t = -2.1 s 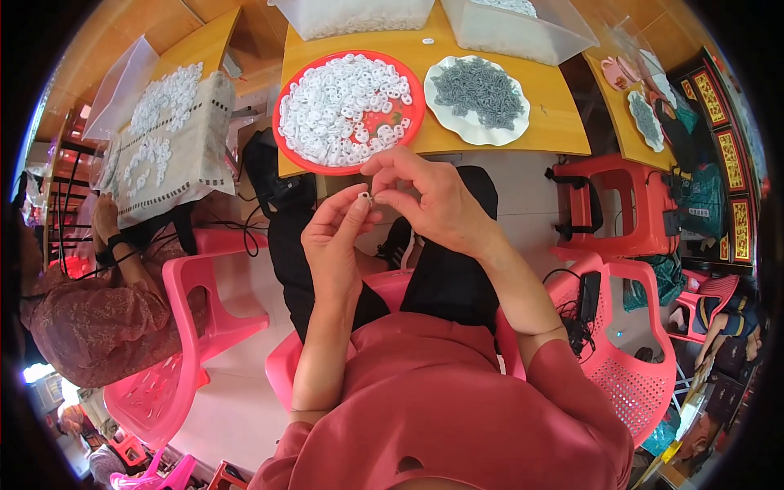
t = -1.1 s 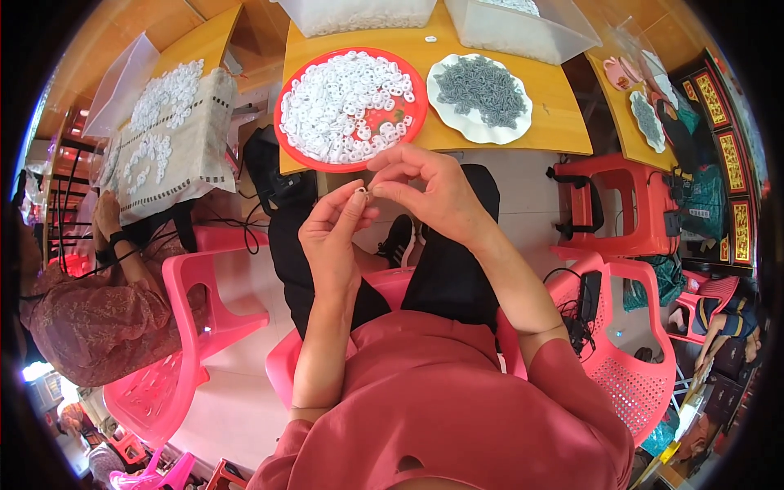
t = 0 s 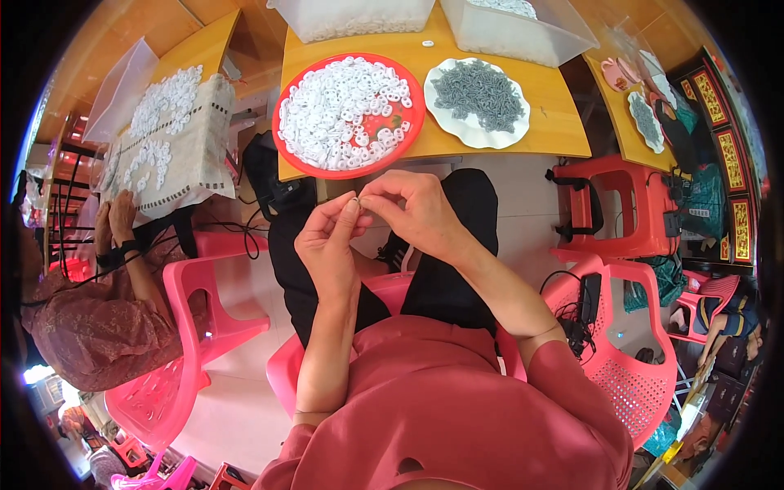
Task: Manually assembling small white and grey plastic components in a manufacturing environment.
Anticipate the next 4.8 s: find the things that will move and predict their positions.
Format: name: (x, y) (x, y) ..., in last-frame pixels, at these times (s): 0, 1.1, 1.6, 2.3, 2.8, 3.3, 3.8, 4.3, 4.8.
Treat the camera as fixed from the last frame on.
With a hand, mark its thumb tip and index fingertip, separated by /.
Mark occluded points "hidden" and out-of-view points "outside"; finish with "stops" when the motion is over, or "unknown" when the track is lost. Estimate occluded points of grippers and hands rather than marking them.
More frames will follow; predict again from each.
small white oval plastic cap: hidden hidden hidden (362, 186) (356, 189) (357, 189) (354, 189) (347, 194) (346, 204)
right hand: (371, 200)/(372, 196) (384, 108)/(397, 106) (385, 117)/(389, 110) (374, 186)/(363, 177) (370, 189)/(359, 179) (378, 181)/(358, 177) (372, 186)/(358, 178) (364, 194)/(354, 184) (363, 206)/(352, 197)

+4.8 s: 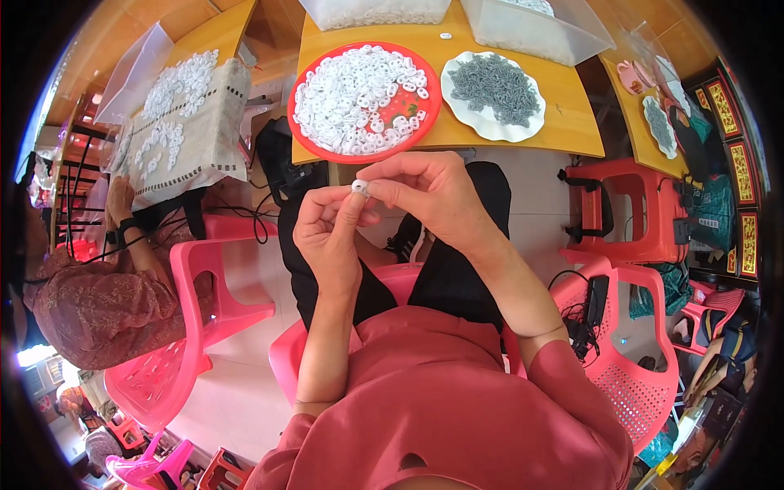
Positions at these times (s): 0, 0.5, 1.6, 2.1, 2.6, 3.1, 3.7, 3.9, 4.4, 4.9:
small white plastic shell: (361, 194) (356, 204) (355, 202) (350, 207) (355, 203) (357, 210) (355, 204) (349, 200) (352, 192) hidden
left hand: (359, 193)/(355, 186) (358, 211)/(368, 179) (358, 206)/(358, 176) (365, 208)/(357, 180) (351, 206)/(355, 180) (344, 207)/(367, 180) (336, 203)/(360, 183) (331, 199)/(350, 177) (353, 193)/(360, 171) (340, 192)/(344, 170)
right hand: (377, 189)/(366, 180) (381, 192)/(384, 169) (372, 184)/(365, 203) (366, 196)/(362, 211) (369, 211)/(366, 191) (365, 214)/(373, 195) (361, 211)/(369, 196) (364, 201)/(367, 202) (372, 181)/(370, 211) (436, 115)/(432, 131)

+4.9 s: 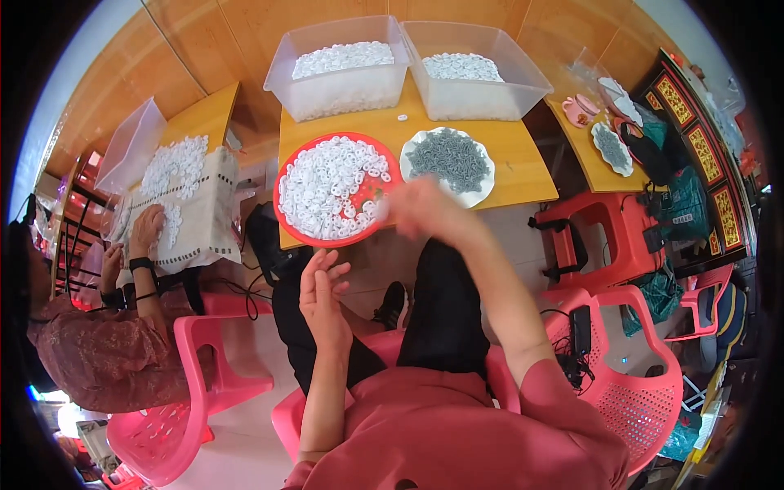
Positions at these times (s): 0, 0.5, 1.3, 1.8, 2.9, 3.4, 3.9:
left hand: (323, 270)/(326, 251) (336, 270)/(342, 260) (342, 269)/(347, 260) (346, 267)/(347, 254) (351, 271)/(357, 262) unknown
right hand: (394, 198)/(393, 212) (395, 169)/(393, 170) (386, 189)/(387, 183) (365, 248)/(371, 241) (455, 178)/(453, 174) (453, 177)/(452, 178) (449, 174)/(449, 174)

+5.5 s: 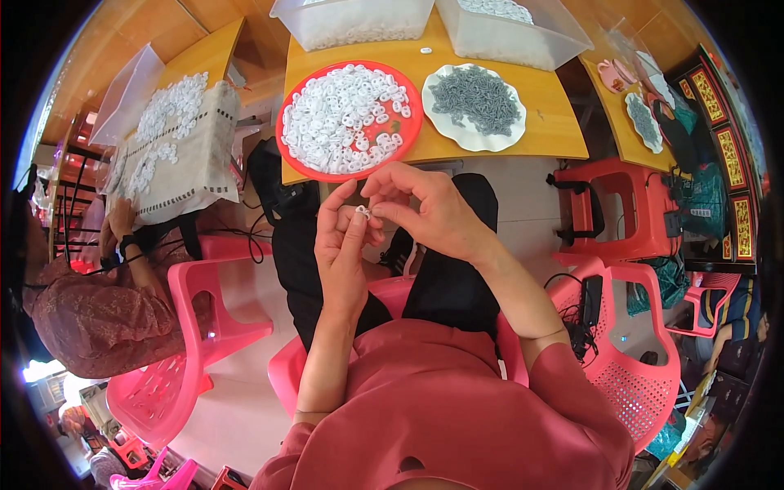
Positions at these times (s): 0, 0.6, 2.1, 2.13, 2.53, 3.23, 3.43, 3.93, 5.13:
small white oval plastic cap: hidden hidden hidden hidden hidden (372, 191) (369, 198) (360, 203) (351, 200)
left hand: (363, 213)/(354, 184) (366, 213)/(355, 184) (369, 215)/(357, 188) (370, 215)/(359, 189) (364, 215)/(356, 189) (362, 214)/(364, 202) (359, 215)/(361, 203) (352, 215)/(356, 203) (352, 212)/(347, 203)
right hand: (382, 209)/(377, 194) (382, 209)/(378, 190) (407, 132)/(405, 128) (407, 131)/(403, 128) (400, 136)/(395, 137) (385, 191)/(373, 181) (382, 198)/(365, 187) (374, 196)/(366, 189) (369, 201)/(363, 189)

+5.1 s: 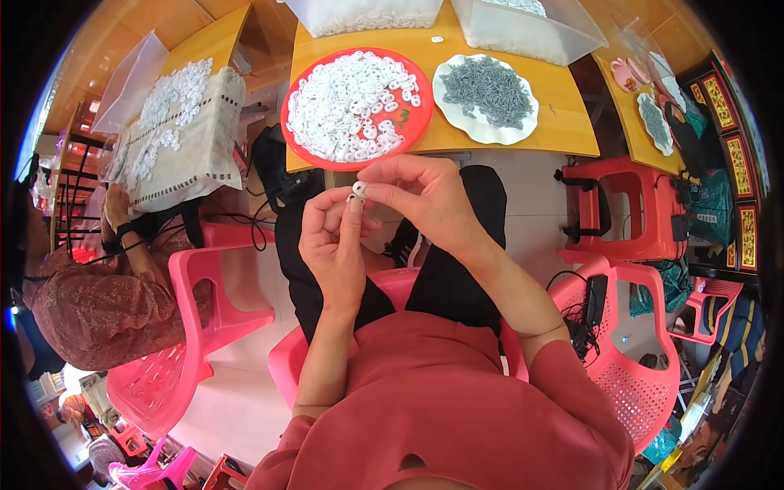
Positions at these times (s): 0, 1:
small white oval plastic cap: (359, 189) (351, 203)
right hand: (377, 190)/(371, 178) (371, 197)/(371, 201)

